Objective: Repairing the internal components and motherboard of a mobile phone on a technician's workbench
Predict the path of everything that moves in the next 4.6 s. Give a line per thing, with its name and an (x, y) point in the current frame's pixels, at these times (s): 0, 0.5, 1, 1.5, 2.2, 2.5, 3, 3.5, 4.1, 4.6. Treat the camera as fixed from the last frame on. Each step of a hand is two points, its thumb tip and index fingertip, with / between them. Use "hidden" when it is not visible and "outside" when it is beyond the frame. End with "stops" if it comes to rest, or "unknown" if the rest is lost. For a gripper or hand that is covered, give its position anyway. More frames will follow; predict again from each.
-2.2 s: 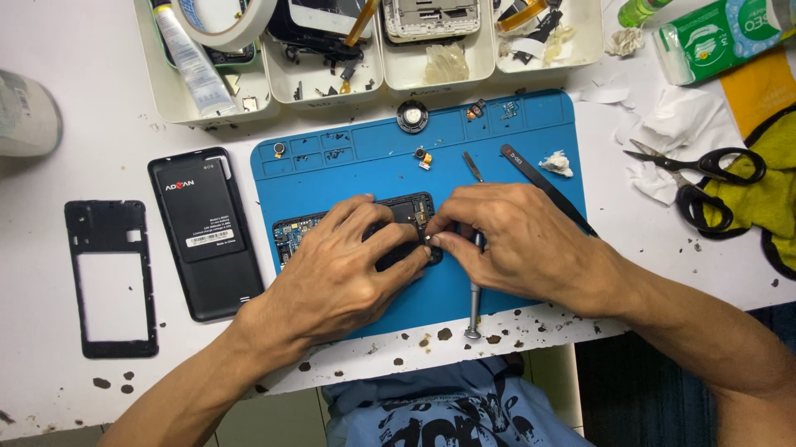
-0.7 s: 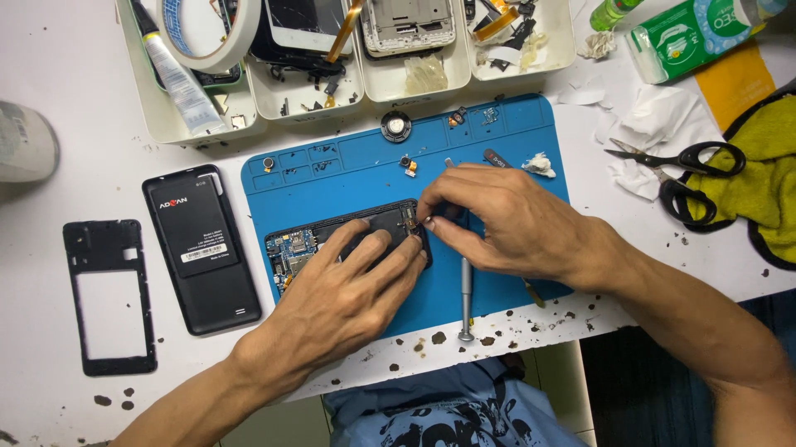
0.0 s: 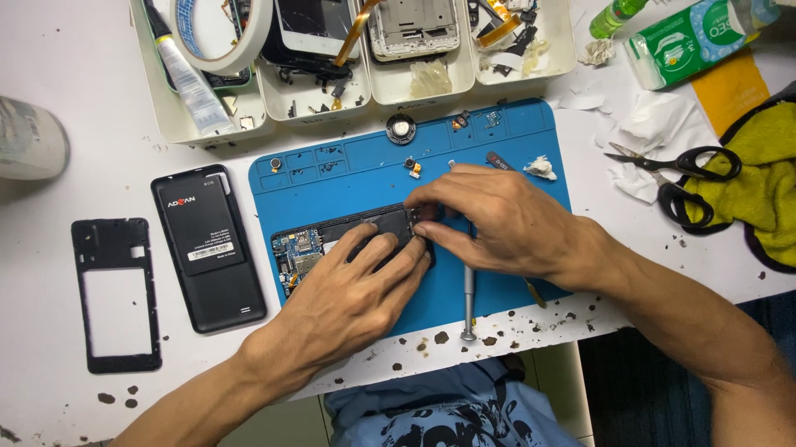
right hand: (417, 232)/(410, 199) (430, 221)/(413, 195) (426, 226)/(419, 214) (428, 227)/(424, 212) (440, 222)/(429, 203) (428, 225)/(426, 210) (426, 218)/(428, 207) (429, 224)/(432, 213) (441, 226)/(427, 213) (430, 229)/(429, 217)

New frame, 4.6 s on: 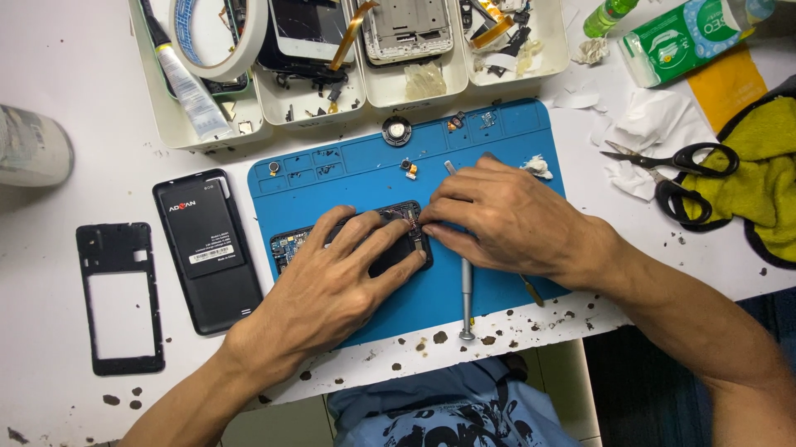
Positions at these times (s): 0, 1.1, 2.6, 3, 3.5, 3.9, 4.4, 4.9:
right hand: (426, 230)/(425, 217) (420, 233)/(413, 219) (426, 226)/(420, 210) (428, 226)/(413, 218) (434, 227)/(413, 219) (444, 220)/(417, 197) (456, 234)/(422, 215) (442, 231)/(422, 219)

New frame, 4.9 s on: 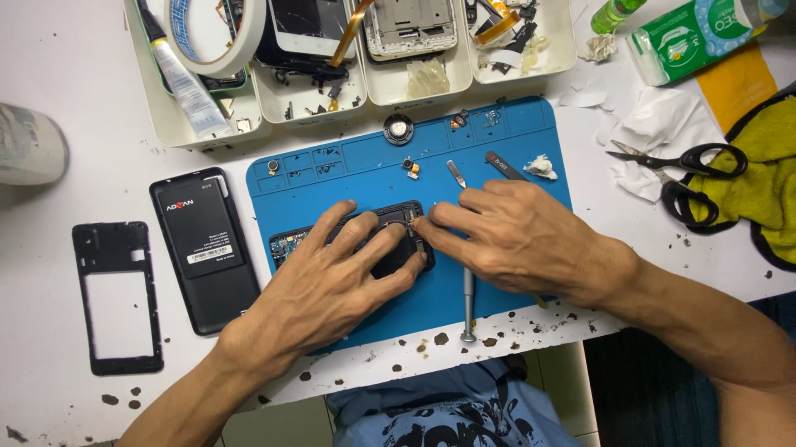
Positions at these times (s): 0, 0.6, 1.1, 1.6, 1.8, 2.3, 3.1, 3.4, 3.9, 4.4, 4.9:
right hand: (444, 233)/(423, 220) (431, 235)/(419, 220) (427, 234)/(424, 219) (423, 238)/(412, 222) (433, 239)/(415, 222) (431, 253)/(410, 224) (421, 225)/(409, 214) (421, 228)/(407, 214) (435, 227)/(417, 199) (428, 228)/(423, 216) (429, 227)/(424, 215)

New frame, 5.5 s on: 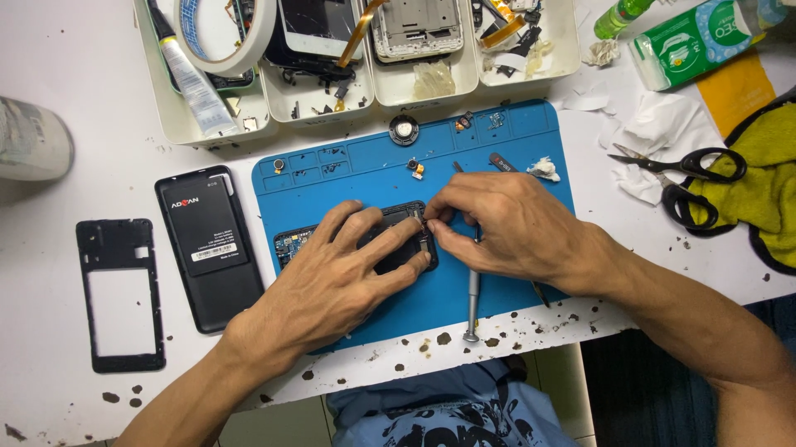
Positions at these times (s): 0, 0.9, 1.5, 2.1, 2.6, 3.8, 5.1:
right hand: (434, 222)/(433, 216) (448, 248)/(423, 222) (434, 238)/(426, 222) (439, 230)/(432, 224) (429, 232)/(431, 223) (429, 223)/(435, 208) (419, 227)/(431, 221)

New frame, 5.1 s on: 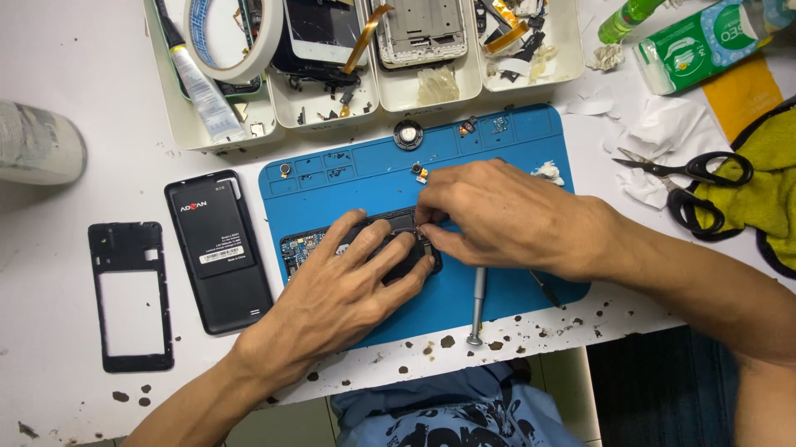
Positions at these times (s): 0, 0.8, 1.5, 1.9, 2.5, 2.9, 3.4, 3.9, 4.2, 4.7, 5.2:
right hand: (422, 231)/(434, 225) (438, 228)/(441, 226) (450, 231)/(429, 225) (441, 231)/(429, 221) (451, 239)/(433, 227) (446, 242)/(431, 231) (453, 238)/(435, 229) (455, 222)/(432, 221) (450, 215)/(431, 217) (458, 219)/(432, 218) (451, 230)/(432, 217)

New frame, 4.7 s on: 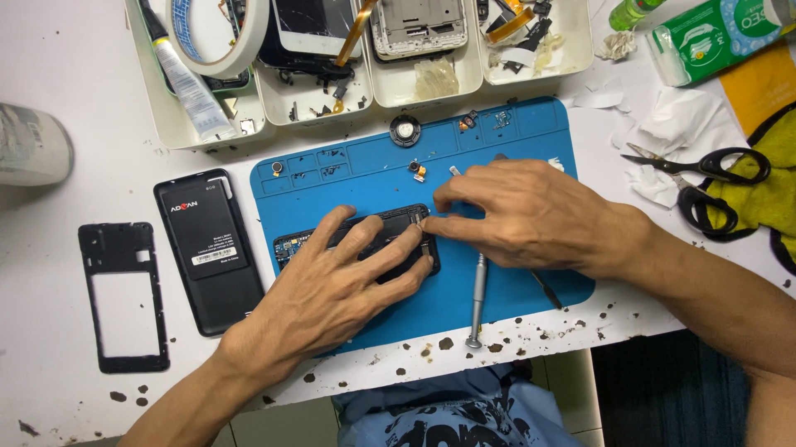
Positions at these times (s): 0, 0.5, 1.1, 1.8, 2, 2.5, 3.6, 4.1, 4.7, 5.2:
small phone circuit board with wires: (422, 230) (422, 230) (423, 234) (420, 238) (421, 240) stops
left hand: (390, 271)/(424, 258) (389, 270)/(427, 259) (384, 278)/(425, 263) (407, 289)/(406, 227) (405, 287)/(409, 242) (409, 290)/(415, 255) (369, 289)/(383, 282) (381, 298)/(416, 264) (384, 298)/(407, 258) (387, 295)/(419, 255)
right hand: (456, 221)/(429, 220) (448, 233)/(429, 218) (456, 232)/(425, 230) (449, 244)/(427, 234) (435, 257)/(426, 248) (440, 267)/(428, 255) (416, 265)/(424, 293) (434, 281)/(422, 274) (423, 280)/(423, 270) (432, 271)/(430, 272)

